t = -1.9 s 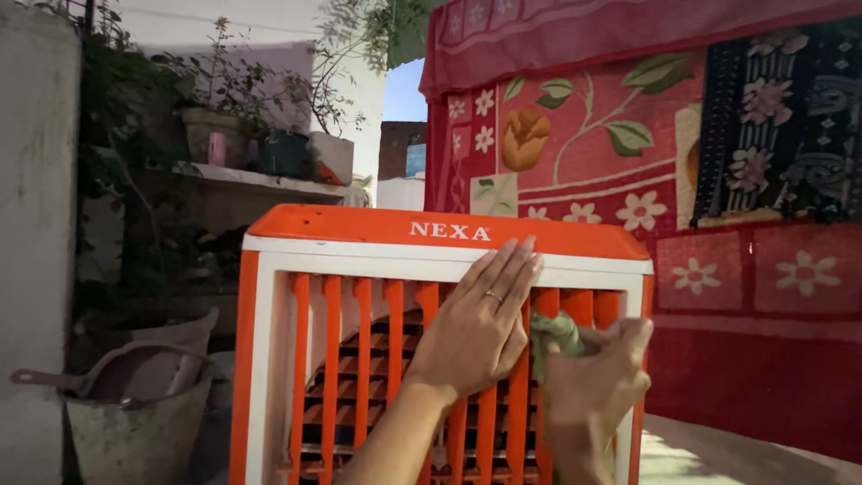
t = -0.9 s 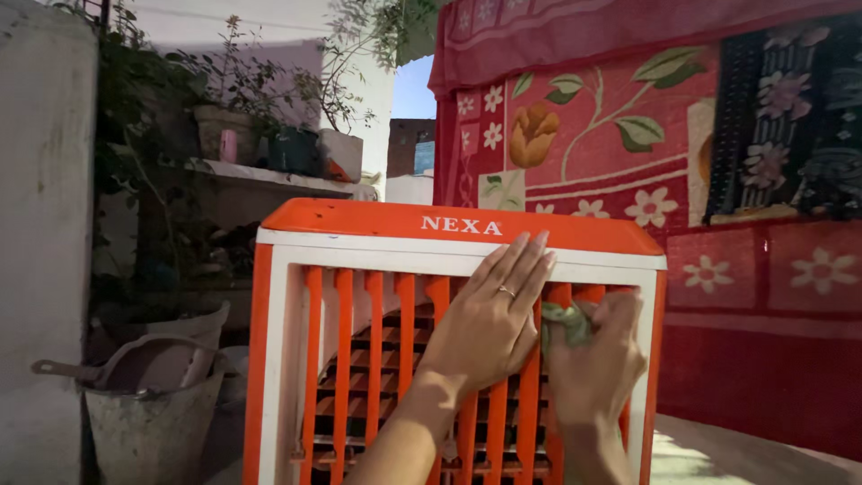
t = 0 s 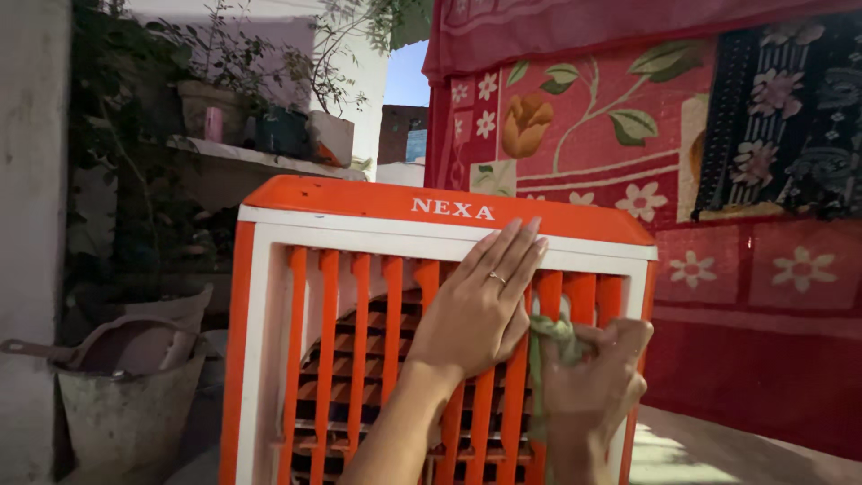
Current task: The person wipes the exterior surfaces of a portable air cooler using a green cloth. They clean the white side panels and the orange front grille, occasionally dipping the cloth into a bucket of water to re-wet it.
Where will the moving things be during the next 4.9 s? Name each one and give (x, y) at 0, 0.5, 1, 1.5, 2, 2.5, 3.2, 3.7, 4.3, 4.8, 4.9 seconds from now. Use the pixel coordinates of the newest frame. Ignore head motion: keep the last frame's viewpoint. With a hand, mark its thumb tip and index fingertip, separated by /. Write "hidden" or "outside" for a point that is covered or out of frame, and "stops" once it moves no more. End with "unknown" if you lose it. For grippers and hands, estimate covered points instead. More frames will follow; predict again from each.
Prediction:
green cloth: (551, 342) (551, 331) (548, 342) (548, 388) (548, 407) (550, 409) (546, 431) (552, 410) (546, 419) (547, 412) (544, 433)
right hand: (546, 327)/(602, 325) (547, 314)/(601, 309) (547, 321)/(607, 311) (547, 372)/(611, 351) (540, 389)/(598, 376) (543, 396)/(605, 387) (542, 421)/(599, 413) (546, 397)/(594, 397) (544, 409)/(581, 412) (541, 408)/(590, 402) (544, 428)/(580, 424)

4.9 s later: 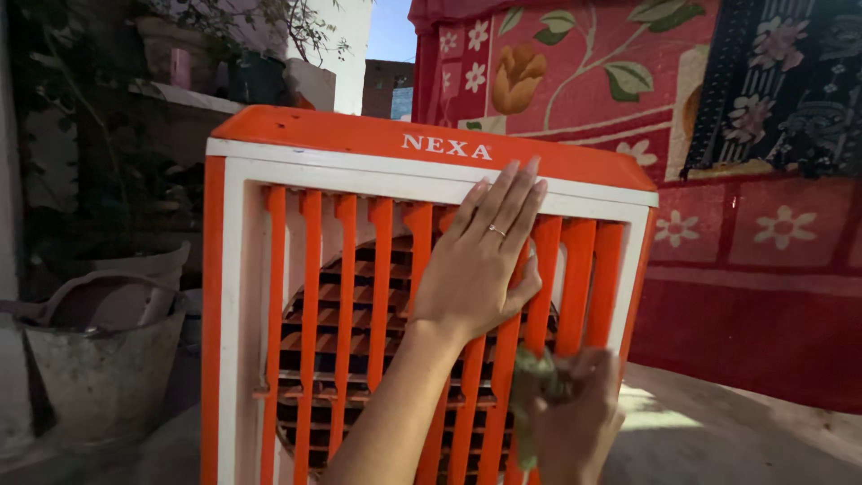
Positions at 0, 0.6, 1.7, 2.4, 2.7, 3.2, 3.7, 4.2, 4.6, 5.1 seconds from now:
green cloth: (536, 379) (534, 374) (539, 400) (535, 408) (541, 447) outside (553, 463) (519, 440) (514, 470) (514, 441)
left hand: (531, 255)/(536, 179) (528, 261)/(537, 182) (532, 262)/(541, 187) (530, 260)/(541, 183) (529, 264)/(539, 186) (531, 296)/(537, 223) (522, 354)/(519, 285) (505, 386)/(507, 327) stops
right hand: (536, 374)/(573, 369) (525, 371)/(562, 357) (529, 394)/(576, 373) (534, 401)/(579, 393) (547, 462)/(564, 433) outside/(527, 467) (577, 433)/(603, 426) (524, 427)/(571, 421) (520, 454)/(561, 457) (512, 419)/(568, 423)

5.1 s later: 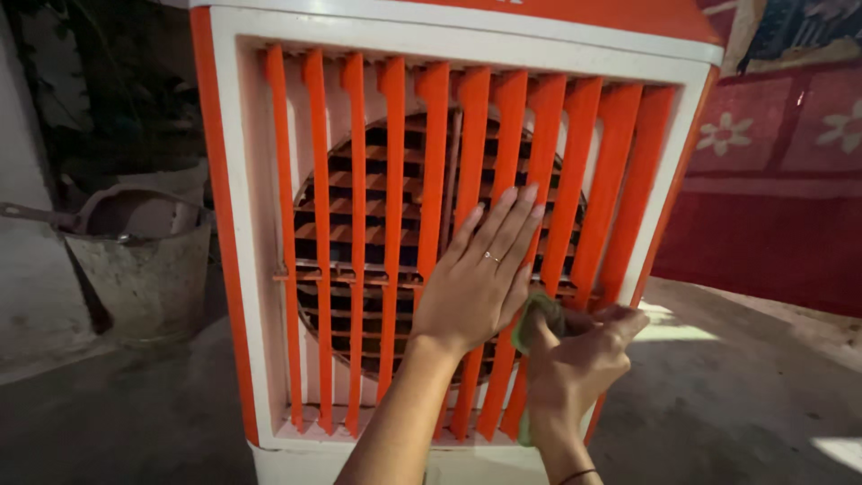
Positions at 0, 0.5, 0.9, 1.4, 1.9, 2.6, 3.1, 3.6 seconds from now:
green cloth: (536, 325) (538, 342) (534, 349) (535, 346) (535, 364) (524, 410) (523, 410) (521, 420)
left hand: (526, 267)/(534, 205) (529, 268)/(536, 206) (528, 269)/(535, 206) (527, 267)/(534, 204) (527, 267)/(536, 204) (539, 271)/(539, 207) (548, 275)/(540, 207) (547, 271)/(542, 204)
right hand: (535, 303)/(595, 306) (542, 324)/(603, 320) (541, 326)/(574, 331) (551, 335)/(587, 330) (546, 347)/(587, 345) (528, 388)/(570, 392) (528, 388)/(573, 392) (526, 400)/(567, 398)

